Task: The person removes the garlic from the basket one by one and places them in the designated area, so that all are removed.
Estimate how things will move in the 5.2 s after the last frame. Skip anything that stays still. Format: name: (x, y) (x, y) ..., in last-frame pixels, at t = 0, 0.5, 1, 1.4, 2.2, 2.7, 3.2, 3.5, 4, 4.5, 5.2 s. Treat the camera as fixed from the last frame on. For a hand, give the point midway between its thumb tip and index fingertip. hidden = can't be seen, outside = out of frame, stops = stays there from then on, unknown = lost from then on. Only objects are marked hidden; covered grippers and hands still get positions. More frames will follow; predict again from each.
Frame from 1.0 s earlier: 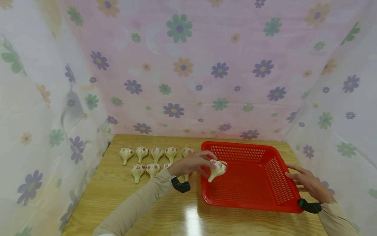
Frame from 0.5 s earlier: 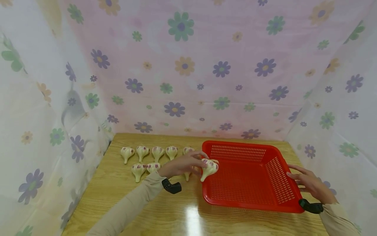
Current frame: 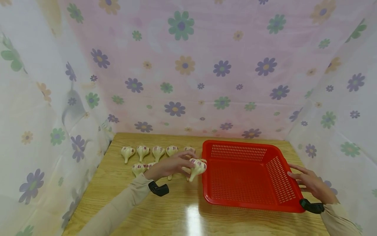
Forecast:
white garlic bulb with purple streaks: (198, 168) (190, 168) (184, 166) (174, 163) (163, 159) (155, 159) (145, 159) (140, 160) (135, 161) (128, 164) (123, 169)
left hand: (201, 163) (193, 163) (186, 161) (178, 157) (165, 154) (157, 153) (145, 154) (140, 153) (135, 154) (129, 156) (123, 162)

